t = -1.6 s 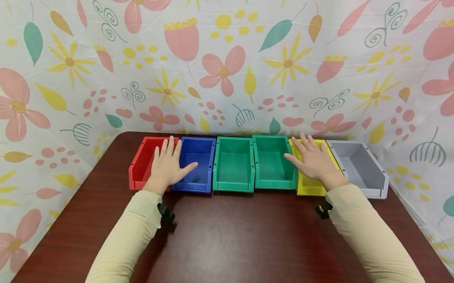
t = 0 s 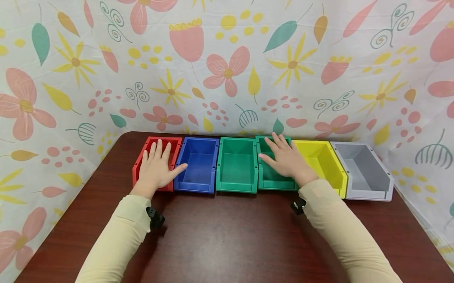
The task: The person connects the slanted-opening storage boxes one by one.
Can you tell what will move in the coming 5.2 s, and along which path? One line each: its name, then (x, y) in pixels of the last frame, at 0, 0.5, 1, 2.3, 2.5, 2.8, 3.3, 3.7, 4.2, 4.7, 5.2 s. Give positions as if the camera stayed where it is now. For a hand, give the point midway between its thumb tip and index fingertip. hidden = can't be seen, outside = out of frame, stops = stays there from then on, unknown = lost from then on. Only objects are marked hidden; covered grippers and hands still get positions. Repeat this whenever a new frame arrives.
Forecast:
red storage box: (162, 157) (162, 157) (162, 157) (160, 163) (156, 163) (153, 162) (147, 162) stops
blue storage box: (198, 165) (198, 165) (198, 165) (198, 165) (193, 164) (192, 164) (193, 161) (195, 158) (195, 158) (193, 155) (192, 153)

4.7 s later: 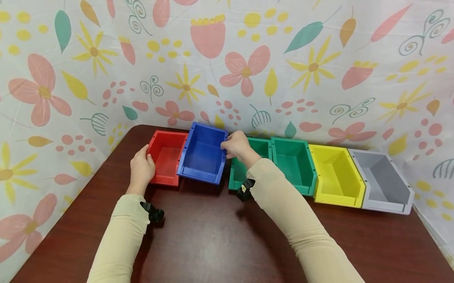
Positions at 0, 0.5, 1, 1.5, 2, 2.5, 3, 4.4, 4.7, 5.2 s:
right hand: (231, 143) (228, 140) (229, 144) (228, 147) (196, 141) (192, 142) unknown

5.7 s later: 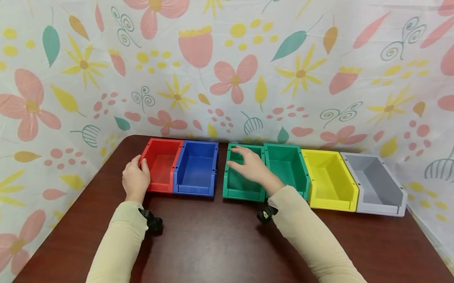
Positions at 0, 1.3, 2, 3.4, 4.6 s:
green storage box: (244, 173) (239, 171) (235, 167) (232, 163) (234, 162)
left hand: (149, 157) (184, 164) (181, 164) (179, 163) (184, 164)
right hand: (237, 155) (266, 155) (255, 162) (260, 163) (260, 158)

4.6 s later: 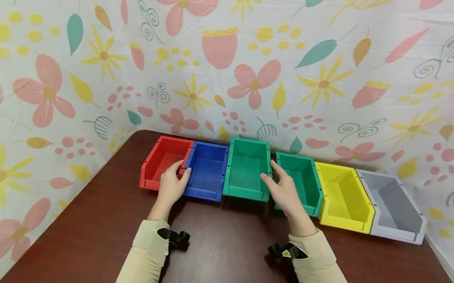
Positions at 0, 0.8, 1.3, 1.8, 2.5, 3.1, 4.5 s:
green storage box: (248, 169) (248, 171) (249, 171) (248, 171) hidden hidden (243, 178)
right hand: (274, 166) (242, 154) (236, 150) (235, 152) unknown

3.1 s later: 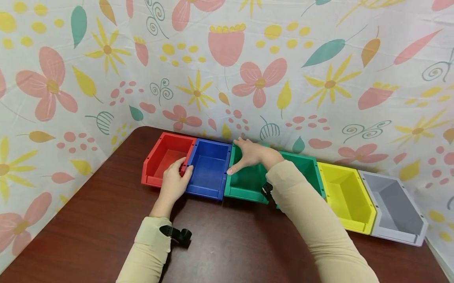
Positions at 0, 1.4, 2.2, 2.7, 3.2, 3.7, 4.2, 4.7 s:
red storage box: (167, 159) (167, 158) (167, 159) (161, 158) (154, 159) stops
blue storage box: (209, 169) (209, 169) (208, 169) (200, 167) (194, 166) stops
green storage box: hidden (246, 177) (247, 176) (240, 175) (232, 173) stops
green storage box: (304, 174) (304, 174) (304, 174) (304, 174) (304, 174) (294, 181) (287, 178) (285, 177)
left hand: (196, 162) (196, 162) (195, 164) (188, 162) (183, 159) (224, 163) stops

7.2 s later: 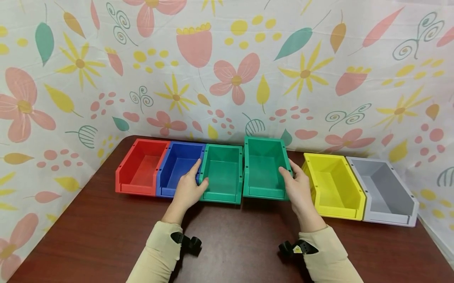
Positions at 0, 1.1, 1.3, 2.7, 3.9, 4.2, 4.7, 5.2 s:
green storage box: (266, 168) (266, 168) (266, 167) (265, 170) (264, 174) (264, 175) (264, 175) (260, 176)
right hand: (293, 162) (259, 157) (254, 158) (251, 164) (249, 169) (248, 171) (250, 171) (275, 161)

